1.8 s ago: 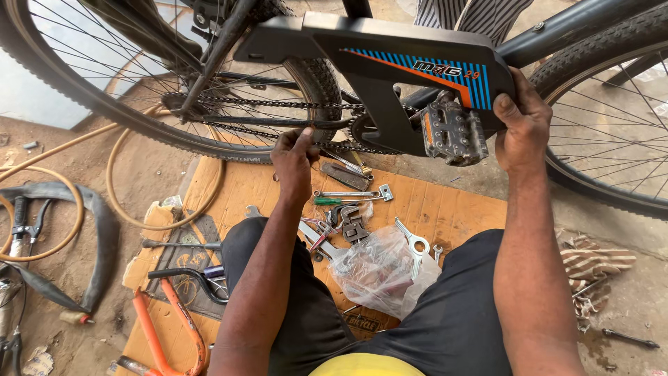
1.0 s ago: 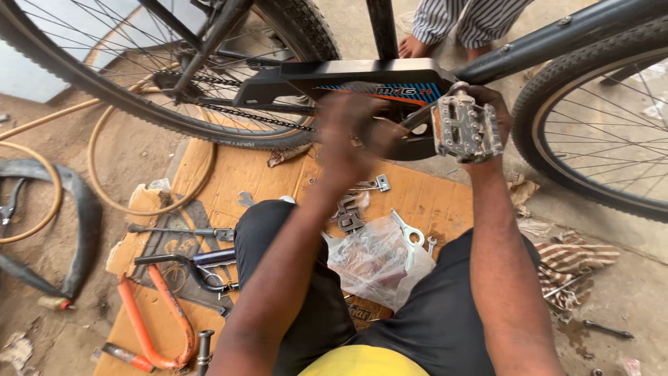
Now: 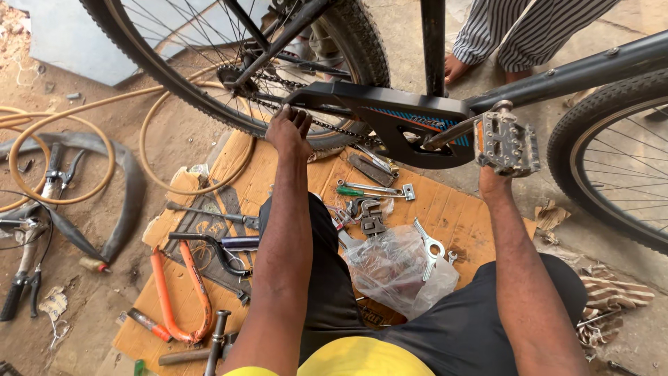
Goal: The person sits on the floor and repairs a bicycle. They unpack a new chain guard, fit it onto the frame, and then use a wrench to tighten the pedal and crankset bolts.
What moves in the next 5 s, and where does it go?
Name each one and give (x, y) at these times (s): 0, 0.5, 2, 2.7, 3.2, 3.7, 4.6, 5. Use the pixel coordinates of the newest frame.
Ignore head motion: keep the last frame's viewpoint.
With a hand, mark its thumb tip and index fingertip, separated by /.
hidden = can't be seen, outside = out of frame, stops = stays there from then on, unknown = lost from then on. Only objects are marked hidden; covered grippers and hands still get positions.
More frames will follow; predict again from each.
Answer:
left hand: (285, 108)/(288, 106) (283, 105)/(285, 104) (284, 104)/(282, 102) (283, 100)/(285, 100) (280, 94)/(283, 93) stops
right hand: (485, 151)/(486, 142) (486, 151)/(486, 144) (463, 156)/(480, 141) stops

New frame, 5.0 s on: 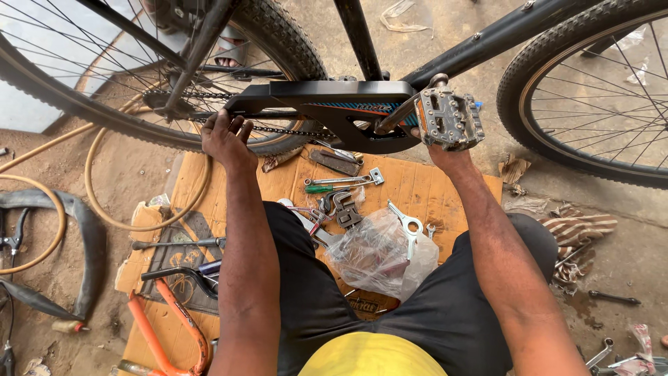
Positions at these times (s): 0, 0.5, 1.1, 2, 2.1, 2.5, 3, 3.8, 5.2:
black chain guard with blue and orange stripes: (326, 106) (327, 104) (328, 103) (333, 102) (331, 101) (350, 104) (341, 106) stops
bicycle pedal and crank: (450, 118) (450, 118) (450, 118) (422, 113) (386, 109) (313, 131) (304, 142) (351, 178) (302, 139)
left hand: (221, 112)/(218, 113) (222, 108)/(219, 107) (286, 102)/(289, 104) (288, 91)/(294, 93) (290, 93)/(298, 95) (290, 88)/(300, 92) (273, 79)/(290, 79) (277, 88)/(290, 96) (259, 87)/(279, 95)
right hand: (415, 131)/(422, 118) (412, 131)/(420, 117) (412, 126)/(422, 116) (460, 99)/(430, 97) (409, 104)/(396, 96) (324, 147)/(327, 128) (310, 153)/(314, 137) (351, 184)/(354, 177) (294, 161)/(323, 134)

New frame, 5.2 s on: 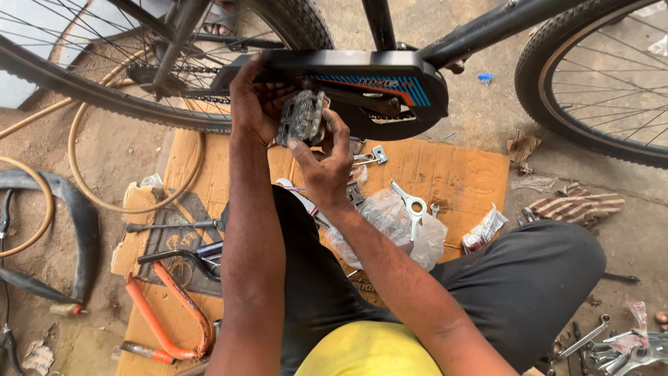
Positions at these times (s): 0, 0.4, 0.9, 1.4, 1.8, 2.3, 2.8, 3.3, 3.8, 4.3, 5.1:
left hand: (253, 58)/(276, 67) (255, 53)/(280, 65) (256, 56)/(282, 65) (254, 59)/(279, 71) (256, 58)/(282, 66) (258, 59)/(283, 68) (247, 63)/(279, 81) (225, 98)/(221, 92) (234, 100)/(220, 82) (227, 88)/(220, 79) (333, 123)/(282, 107)
right hand: (294, 143)/(326, 112) (288, 146)/(316, 117) (287, 149)/(316, 117) (413, 119)/(388, 109) (257, 261)/(256, 250) (273, 232)/(272, 222) (290, 204)/(290, 197) (369, 147)/(386, 135) (402, 121)/(426, 110) (401, 117)/(424, 107) (403, 115)/(426, 104)

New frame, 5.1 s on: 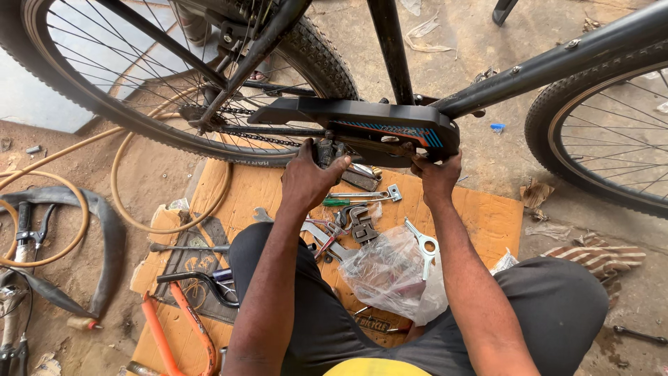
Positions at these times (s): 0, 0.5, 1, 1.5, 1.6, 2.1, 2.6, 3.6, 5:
black chain guard with blue and orange stripes: (360, 124) (363, 135) (368, 134) (366, 138) (366, 138) (367, 152) (368, 160) (367, 142) (370, 174)
bicycle pedal and crank: (328, 154) (322, 159) (328, 161) (345, 177) (348, 179) (357, 174) (356, 178) (355, 185) (390, 199)
left hand: (350, 160)/(305, 142) (343, 173)/(305, 149) (345, 172)/(308, 147) (358, 192)/(326, 163) (367, 194)/(332, 164) (388, 212)/(381, 188) (379, 162)/(389, 145) (352, 173)/(335, 165) (388, 209)/(376, 203)
right hand: (416, 155)/(439, 146) (415, 156)/(439, 144) (419, 153)/(447, 138) (420, 156)/(444, 142) (420, 158)/(445, 144) (429, 164)/(452, 157) (427, 167)/(448, 158) (421, 166)/(436, 159) (442, 176)/(445, 170)

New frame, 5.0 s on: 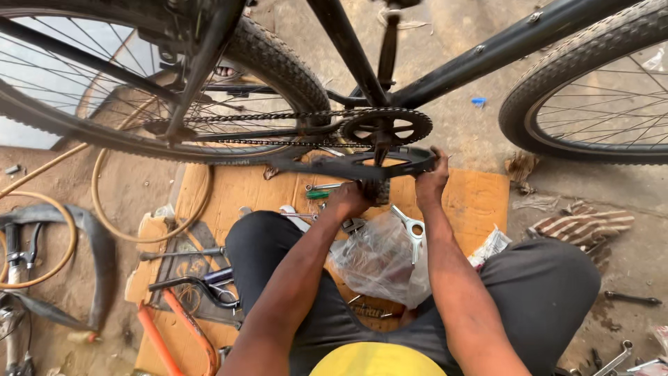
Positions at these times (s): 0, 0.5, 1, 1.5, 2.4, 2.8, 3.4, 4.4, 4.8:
black chain guard with blue and orange stripes: (355, 167) (367, 174) (388, 218) (363, 250) stops
bicycle pedal and crank: (376, 191) (389, 188) (389, 188) (398, 189) (467, 174) stops
left hand: (375, 201)/(363, 196) (357, 181)/(361, 171) (392, 225)/(391, 222) (372, 179)/(377, 171) (393, 182)/(391, 172) (392, 203)/(391, 197) (396, 200)/(396, 185) (394, 198)/(395, 178) (392, 196)/(392, 179)
right hand: (425, 161)/(428, 153) (419, 173)/(428, 156) (458, 181)/(451, 175) (401, 192)/(405, 185) (402, 172)/(403, 151) (399, 166)/(393, 146) (410, 163)/(400, 148) (442, 155)/(440, 137) (625, 146)/(564, 109)

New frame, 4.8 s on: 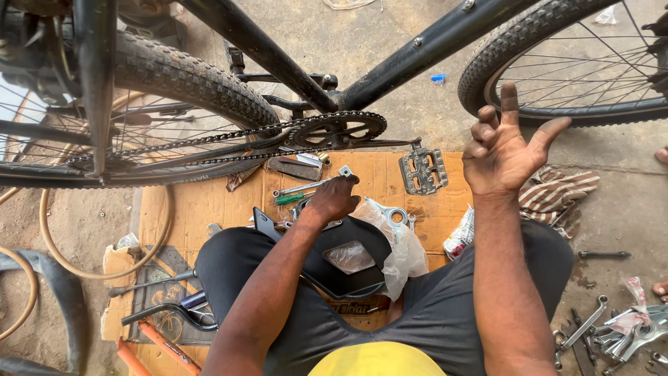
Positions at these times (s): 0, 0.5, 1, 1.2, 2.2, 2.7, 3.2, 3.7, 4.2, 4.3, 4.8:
black chain guard with blue and orange stripes: (336, 256) (336, 256) (336, 256) (336, 256) (330, 252) (270, 232) (285, 225) (407, 200) outside outside (615, 271)
left hand: (356, 198)/(355, 180) (354, 200)/(353, 183) (354, 200)/(352, 184) (353, 200)/(352, 184) (337, 290)/(343, 269) (294, 271)/(290, 255) (320, 255)/(304, 244) (433, 256)/(422, 216) (374, 156)/(368, 154) (382, 171)/(377, 169) (390, 215)/(374, 199)
right hand: (573, 125)/(509, 94) (498, 115)/(485, 111) (424, 153)/(434, 144) (424, 159)/(435, 146) (514, 140)/(508, 137) (471, 125)/(466, 123) (446, 127)/(444, 121) (477, 185)/(488, 150) outside outside (619, 260)/(625, 256)

